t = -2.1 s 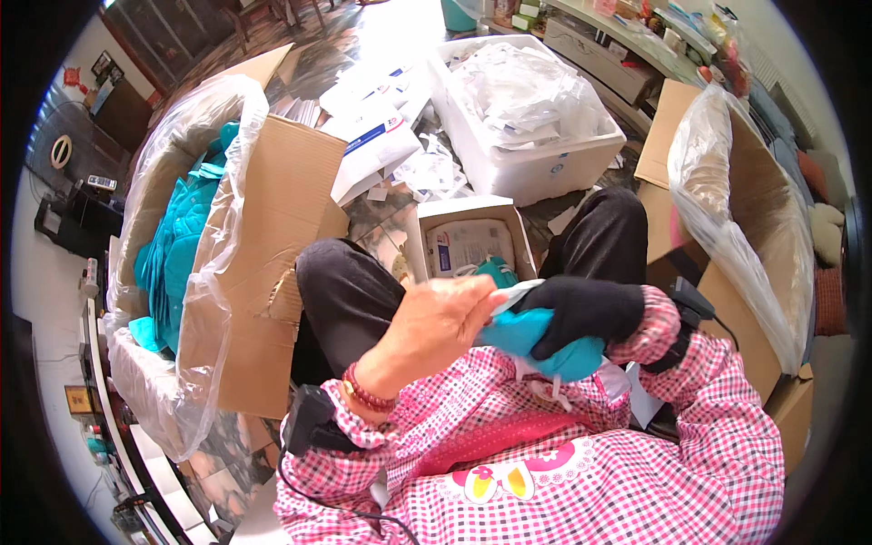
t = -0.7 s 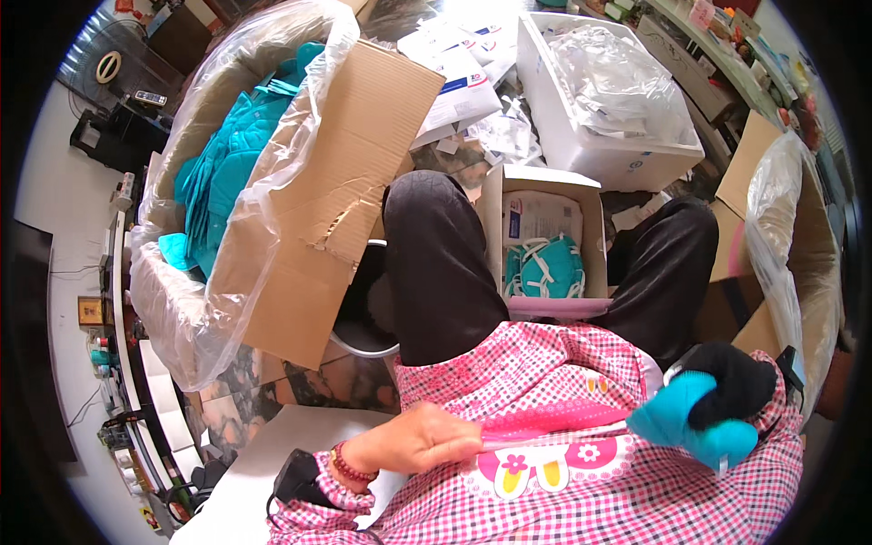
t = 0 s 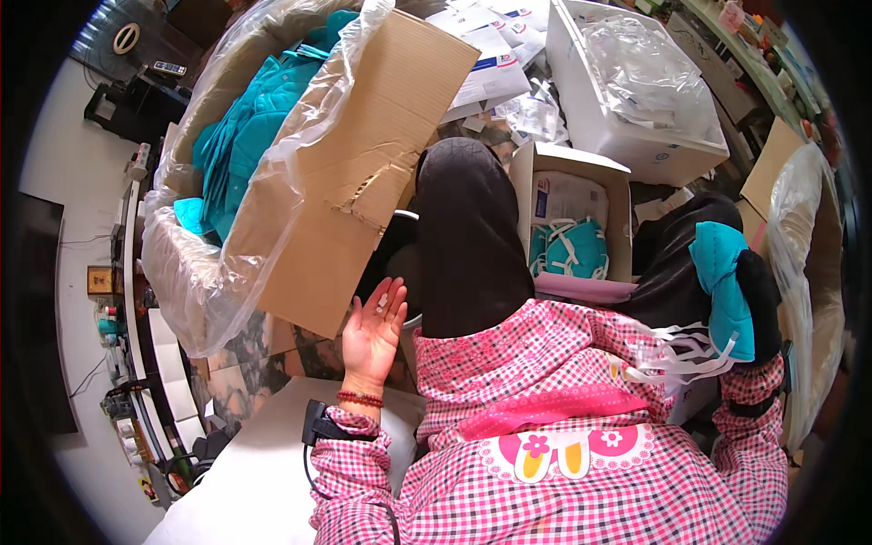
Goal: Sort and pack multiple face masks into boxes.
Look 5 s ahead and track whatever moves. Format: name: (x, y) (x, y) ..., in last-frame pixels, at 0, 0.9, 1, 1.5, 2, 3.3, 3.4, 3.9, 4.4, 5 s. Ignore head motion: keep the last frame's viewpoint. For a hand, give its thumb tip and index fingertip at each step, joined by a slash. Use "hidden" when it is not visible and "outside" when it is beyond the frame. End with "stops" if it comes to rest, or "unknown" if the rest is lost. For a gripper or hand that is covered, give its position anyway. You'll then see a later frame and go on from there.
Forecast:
stack of teal face masks: (722, 289) (672, 197) (666, 192) (711, 169) (645, 214) (586, 267) (566, 260) (566, 238) (582, 237) (634, 212)
left hand: (356, 296)/(385, 280) (560, 328)/(549, 248) (611, 331)/(608, 219) (577, 319)/(574, 338) (569, 330)/(571, 326) (541, 278)/(560, 297) (519, 267)/(546, 262) (522, 249)/(535, 266) (547, 256)/(558, 272) (528, 260)/(539, 254)
right hand: (748, 265)/(722, 243) (703, 161)/(665, 158) (696, 158)/(657, 151) (724, 153)/(707, 135) (675, 190)/(656, 164) (596, 270)/(587, 228) (619, 246)/(616, 193) (614, 269)/(597, 225) (596, 265)/(594, 242) (616, 239)/(613, 226)

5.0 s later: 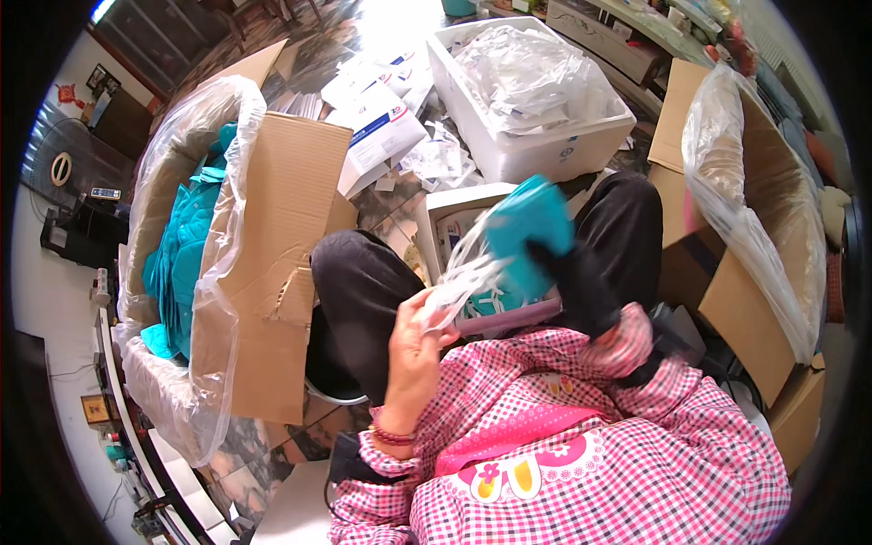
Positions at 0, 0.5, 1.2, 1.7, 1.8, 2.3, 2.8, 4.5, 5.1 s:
stack of teal face masks: (529, 232) (501, 391) (580, 326) (645, 368) (737, 157) (532, 244) (511, 239) (482, 337) (489, 329)
left hand: (437, 314)/(447, 304) (487, 354)/(489, 331) (530, 402)/(555, 374) (489, 450)/(493, 446) (399, 410)/(407, 421) (311, 356)/(339, 335) (336, 345)/(332, 345) (474, 312)/(472, 302) (485, 273)/(474, 284)
right hand: (519, 265)/(517, 250) (516, 392)/(499, 380) (537, 378)/(499, 363) (642, 278)/(618, 263) (690, 222)/(666, 204) (545, 239)/(516, 230) (524, 239)/(507, 247) (511, 302)/(492, 293) (515, 301)/(505, 296)

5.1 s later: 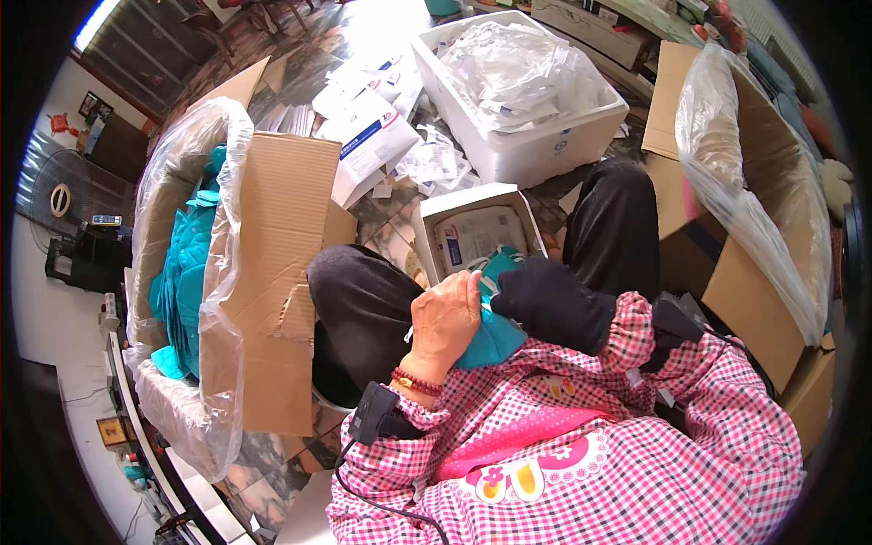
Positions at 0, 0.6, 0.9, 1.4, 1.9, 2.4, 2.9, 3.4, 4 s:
stack of teal face masks: (488, 334) (468, 296) (483, 328) (461, 325) (455, 324) (416, 304) (430, 312) (459, 310) (470, 321)
bundle of white elastic straps: hidden (575, 310) (507, 258) (508, 268) (509, 279) (509, 290) (483, 307) (492, 289) (526, 253)
left hand: (480, 278)/(471, 289) (458, 230)/(455, 241) (488, 262)/(474, 275) (462, 254)/(446, 271) (446, 248)/(441, 267) (367, 227)/(403, 264) (415, 246)/(443, 258) (457, 273)/(448, 274) (461, 278)/(457, 274)
right hand: (513, 304)/(502, 299) (557, 309)/(555, 314) (505, 269)/(491, 266) (488, 315)/(473, 295) (492, 356)/(482, 352) (496, 289)/(487, 275) (482, 320)/(468, 313) (505, 291)/(497, 281) (496, 296)/(491, 275)

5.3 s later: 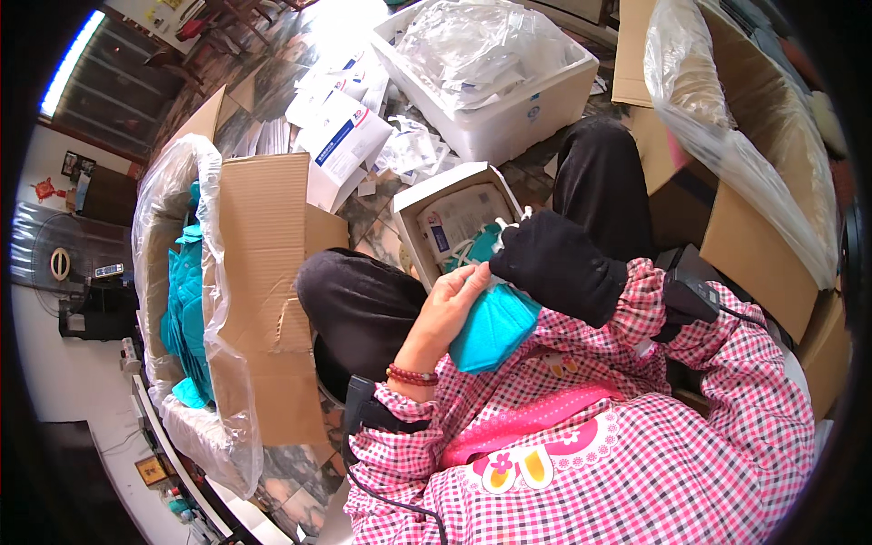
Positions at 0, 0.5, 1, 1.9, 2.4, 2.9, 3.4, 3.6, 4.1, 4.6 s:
stack of teal face masks: (493, 327) (482, 318) (493, 323) (488, 320) (511, 337) (498, 350) (493, 351) (478, 331) (487, 331) (493, 359)
bundle of white elastic straps: (510, 229) (516, 339) (520, 281) (537, 323) (532, 234) (542, 327) (450, 271) (445, 344) (543, 344) (537, 340)
left hand: (487, 270)/(493, 283) (475, 258)/(470, 280) (490, 272)/(489, 287) (474, 255)/(480, 280) (504, 289)/(506, 298) (478, 301)/(475, 317) (468, 299)/(482, 289) (468, 293)/(478, 294) (465, 279)/(465, 299) (489, 321)/(486, 321)
right hand: (512, 273)/(510, 269) (534, 342)/(523, 338) (524, 273)/(515, 266) (540, 320)/(525, 313) (531, 283)/(522, 277) (553, 353)/(548, 350) (497, 320)/(494, 315) (495, 365)/(481, 368) (532, 343)/(521, 331) (536, 363)/(516, 334)

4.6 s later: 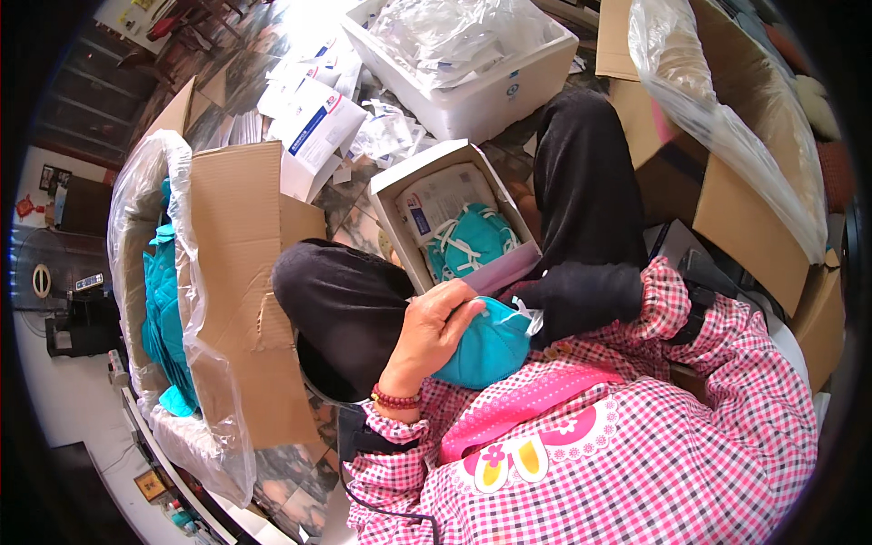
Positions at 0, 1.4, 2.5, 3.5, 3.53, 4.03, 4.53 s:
stack of teal face masks: (485, 343) (452, 279) (461, 303) (112, 299) (112, 301) hidden hidden
bundle of white elastic straps: (530, 320) (503, 407) (448, 206) (694, 106) (697, 105) (730, 96) hidden
left hand: (479, 303)/(475, 303) (407, 221)/(421, 244) (419, 229)/(438, 253) (78, 323)/(99, 313) (78, 325)/(100, 318) (164, 223)/(158, 216) (346, 201)/(343, 190)
right hand: (530, 345)/(507, 316) (523, 400)/(508, 391) (472, 208)/(468, 228) outside outside (756, 92)/(750, 103) (754, 99)/(759, 95)

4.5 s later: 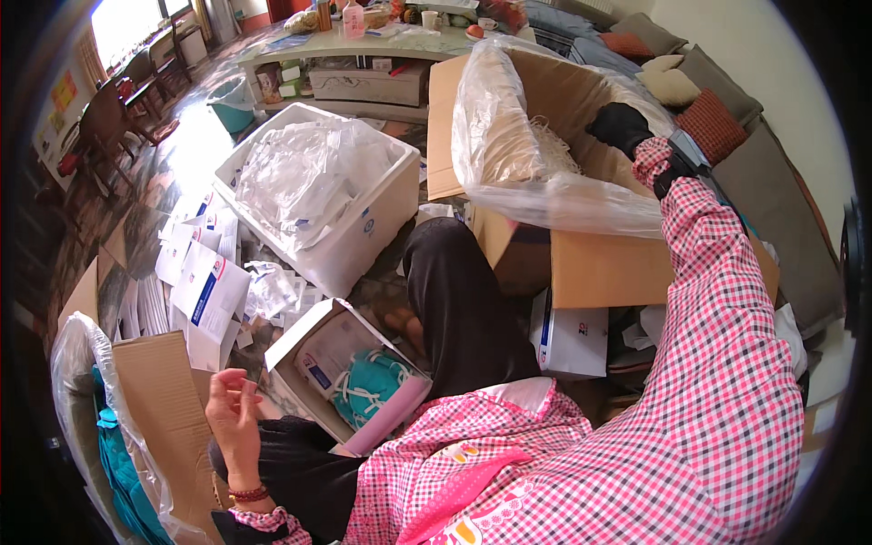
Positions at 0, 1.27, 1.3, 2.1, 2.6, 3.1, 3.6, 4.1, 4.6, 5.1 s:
bunch of teal masks with white straps: (371, 387) (385, 388) (385, 387) (351, 357) (363, 332) (350, 317) (307, 345) (334, 352) (353, 307) (332, 322)
teal folded face mask: hidden hidden hidden (330, 381) (302, 389) (351, 387) (336, 373) (354, 388) stops
left hand: (247, 385)/(242, 376) (390, 403)/(372, 399) (387, 406)/(370, 402) (325, 397)/(303, 372) (273, 397)/(266, 378) (326, 392)/(325, 372) (313, 377)/(314, 369) (334, 385)/(331, 380) (336, 406)/(325, 392) (333, 395)/(330, 386)
right hand: (590, 132)/(595, 123) (377, 370)/(376, 362) (378, 368)/(377, 360) (360, 335)/(349, 316) (362, 322)/(351, 304) (359, 292)/(361, 292) (337, 350)/(320, 329) (349, 344)/(333, 346) (367, 296)/(354, 290) (363, 318)/(336, 312)

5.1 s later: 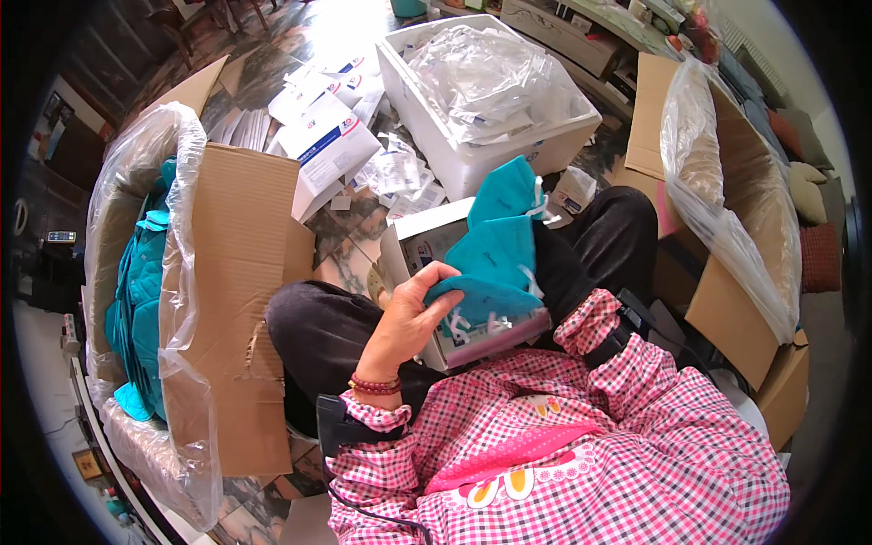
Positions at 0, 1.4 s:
bunch of teal masks with white straps: (501, 225) (478, 314)
teal folded face mask: (482, 300) (449, 265)
left hand: (462, 297)/(463, 286) (422, 263)/(418, 250)
right hand: (530, 237)/(505, 217) (441, 276)/(409, 266)

